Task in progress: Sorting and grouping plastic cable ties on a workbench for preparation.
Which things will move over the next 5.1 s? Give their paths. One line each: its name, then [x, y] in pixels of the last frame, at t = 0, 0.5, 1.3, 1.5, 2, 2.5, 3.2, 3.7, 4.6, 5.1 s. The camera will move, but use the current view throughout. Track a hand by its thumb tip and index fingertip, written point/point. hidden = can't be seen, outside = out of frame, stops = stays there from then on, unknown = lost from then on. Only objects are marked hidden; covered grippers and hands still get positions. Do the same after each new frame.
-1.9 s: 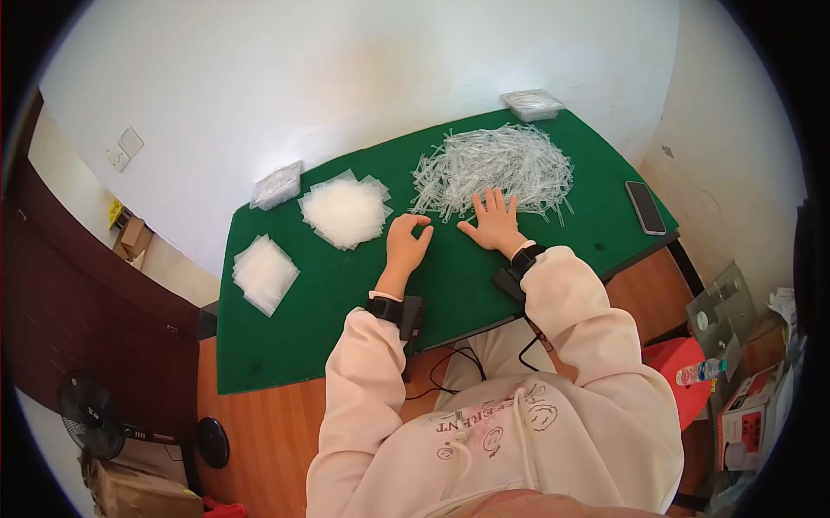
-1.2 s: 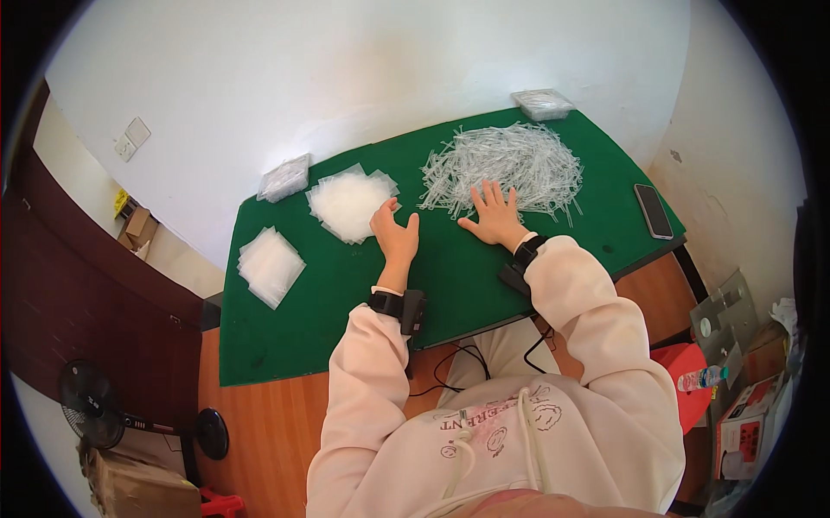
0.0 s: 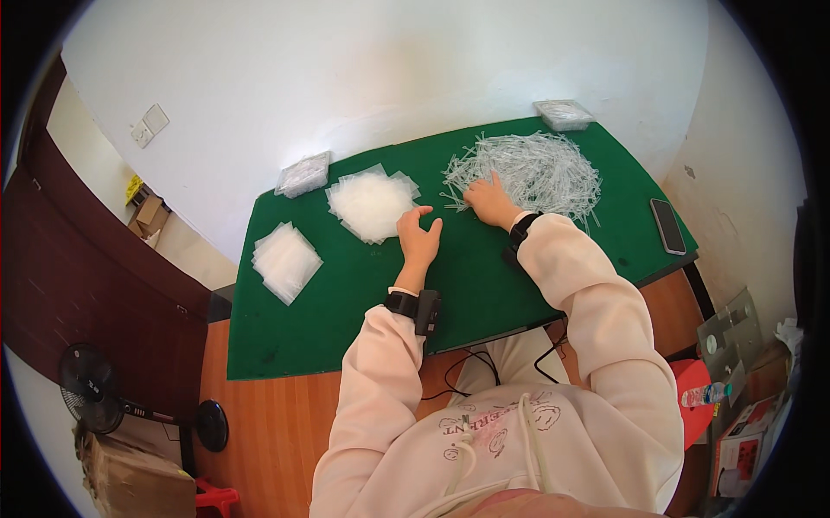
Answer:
right hand: [474, 202]/[470, 201] [479, 189]/[478, 189] [488, 191]/[489, 181] [483, 193]/[483, 183] [486, 206]/[484, 196] [487, 218]/[481, 209] [481, 213]/[478, 207] [445, 289]/[446, 268] [420, 325]/[419, 301] [423, 330]/[418, 312]

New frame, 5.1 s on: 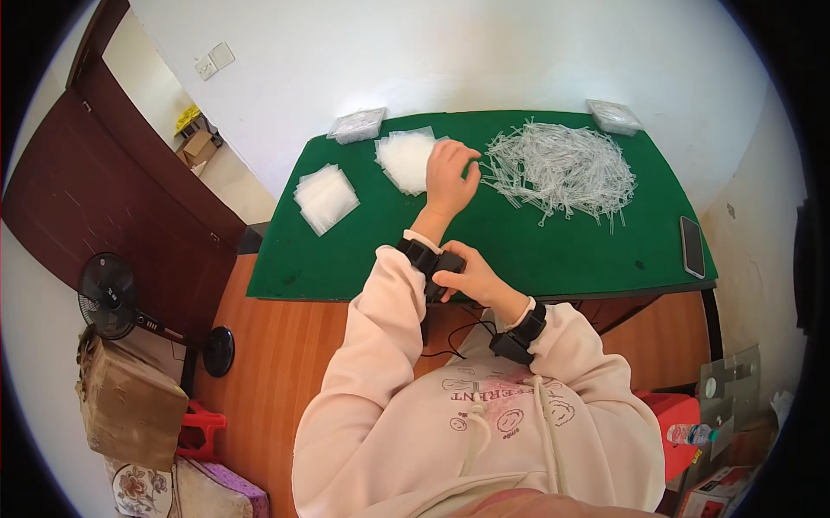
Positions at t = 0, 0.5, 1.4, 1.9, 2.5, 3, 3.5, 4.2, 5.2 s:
left hand: [474, 164]/[475, 157] [465, 183]/[465, 176] [451, 158]/[450, 153] [534, 258]/[536, 249] [573, 319]/[570, 313] [575, 334]/[573, 336] [443, 249]/[440, 244] [423, 254]/[421, 253] [432, 258]/[428, 257]
right hand: [435, 276]/[435, 261] [440, 257]/[447, 238] [439, 277]/[448, 247] [549, 148]/[558, 145] [533, 170]/[541, 155] [532, 186]/[542, 174] [560, 221]/[563, 223] [551, 229]/[554, 231] [552, 231]/[556, 233]

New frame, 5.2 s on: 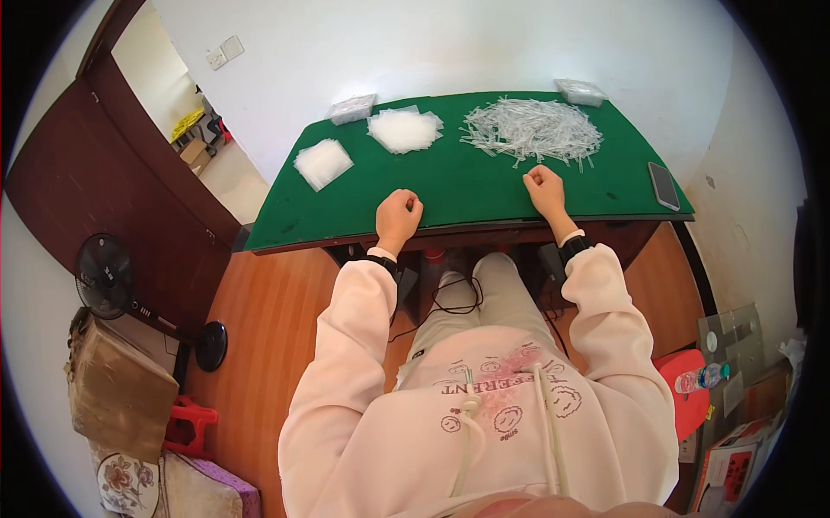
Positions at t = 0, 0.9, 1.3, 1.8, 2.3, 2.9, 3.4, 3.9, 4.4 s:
left hand: [416, 202]/[413, 202] [411, 204]/[408, 205] [406, 200]/[405, 201] [399, 193]/[402, 196] [457, 128]/[461, 130] [462, 158]/[459, 155] [474, 135]/[472, 135] [466, 153]/[460, 153] [470, 168]/[467, 167]
right hand: [523, 176]/[528, 179] [521, 178]/[525, 181] [520, 183]/[525, 186] [511, 203]/[516, 201] [480, 143]/[482, 145] [494, 134]/[495, 136] [480, 147]/[481, 145] [498, 146]/[499, 145] [499, 133]/[500, 135]

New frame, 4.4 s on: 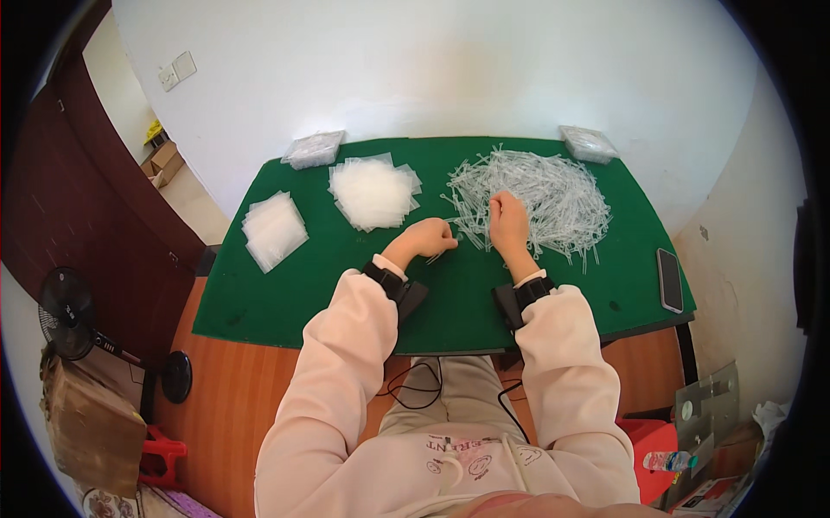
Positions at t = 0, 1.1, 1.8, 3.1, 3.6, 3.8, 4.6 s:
small bunch of clear plastic cable ties: [441, 251] [446, 220] [424, 222] [435, 219] [446, 221] [431, 217] [437, 222]
left hand: [454, 244]/[449, 240] [433, 197]/[446, 199] [425, 202]/[434, 203] [438, 207]/[446, 210] [445, 208]/[456, 215] [432, 202]/[442, 209] [447, 210]/[453, 213]
right hand: [494, 203]/[495, 205] [447, 228]/[446, 231] [478, 229]/[483, 226] [475, 225]/[481, 224] [453, 230]/[453, 231] [478, 223]/[475, 221] [466, 222]/[467, 223]

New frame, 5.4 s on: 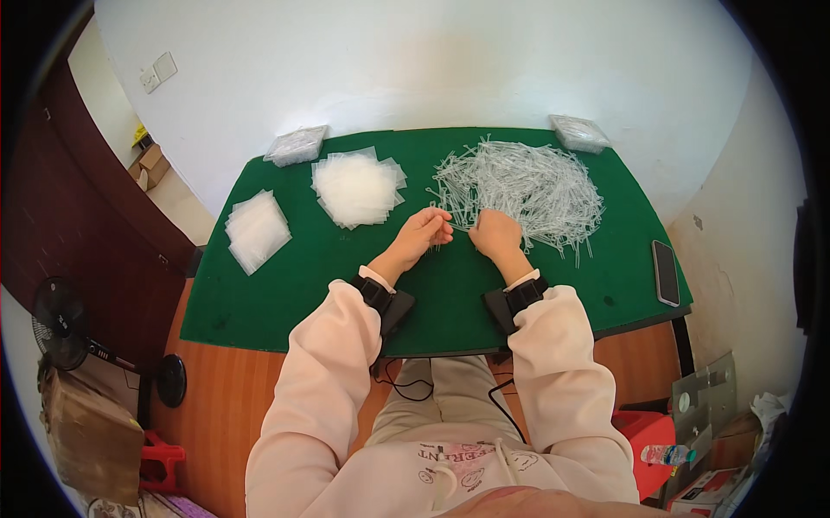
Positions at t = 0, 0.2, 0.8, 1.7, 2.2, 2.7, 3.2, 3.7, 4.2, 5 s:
right hand: [477, 229]/[484, 226] [478, 227]/[482, 228] [469, 226]/[477, 224] [458, 214]/[459, 205] [453, 219]/[453, 212] [453, 220]/[454, 211] [455, 219]/[455, 214] [455, 216]/[456, 212] [454, 218]/[450, 209] [478, 221]/[481, 221]

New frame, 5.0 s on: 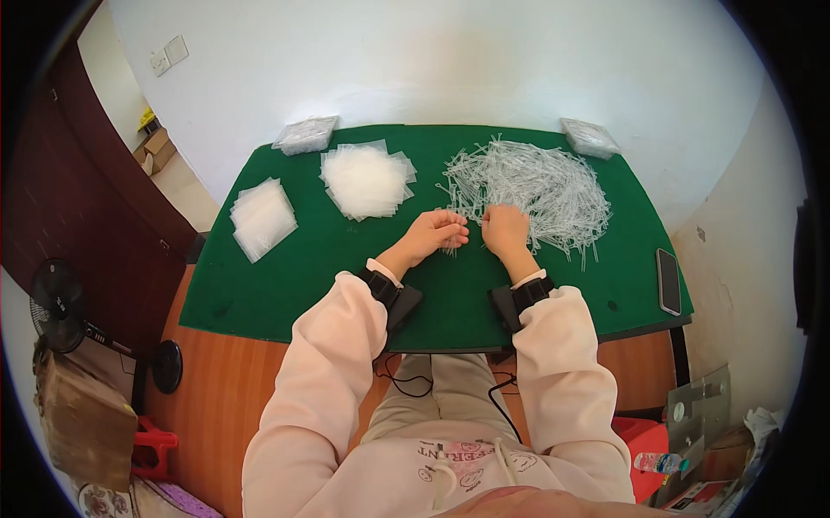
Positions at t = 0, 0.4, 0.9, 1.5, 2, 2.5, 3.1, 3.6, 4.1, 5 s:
right hand: [487, 219]/[489, 219] [487, 218]/[489, 218] [485, 199]/[485, 199] [457, 241]/[455, 239] [459, 220]/[465, 202] [460, 221]/[458, 206] [483, 221]/[487, 218] [489, 199]/[483, 199] [467, 225]/[460, 197] [465, 221]/[458, 208]

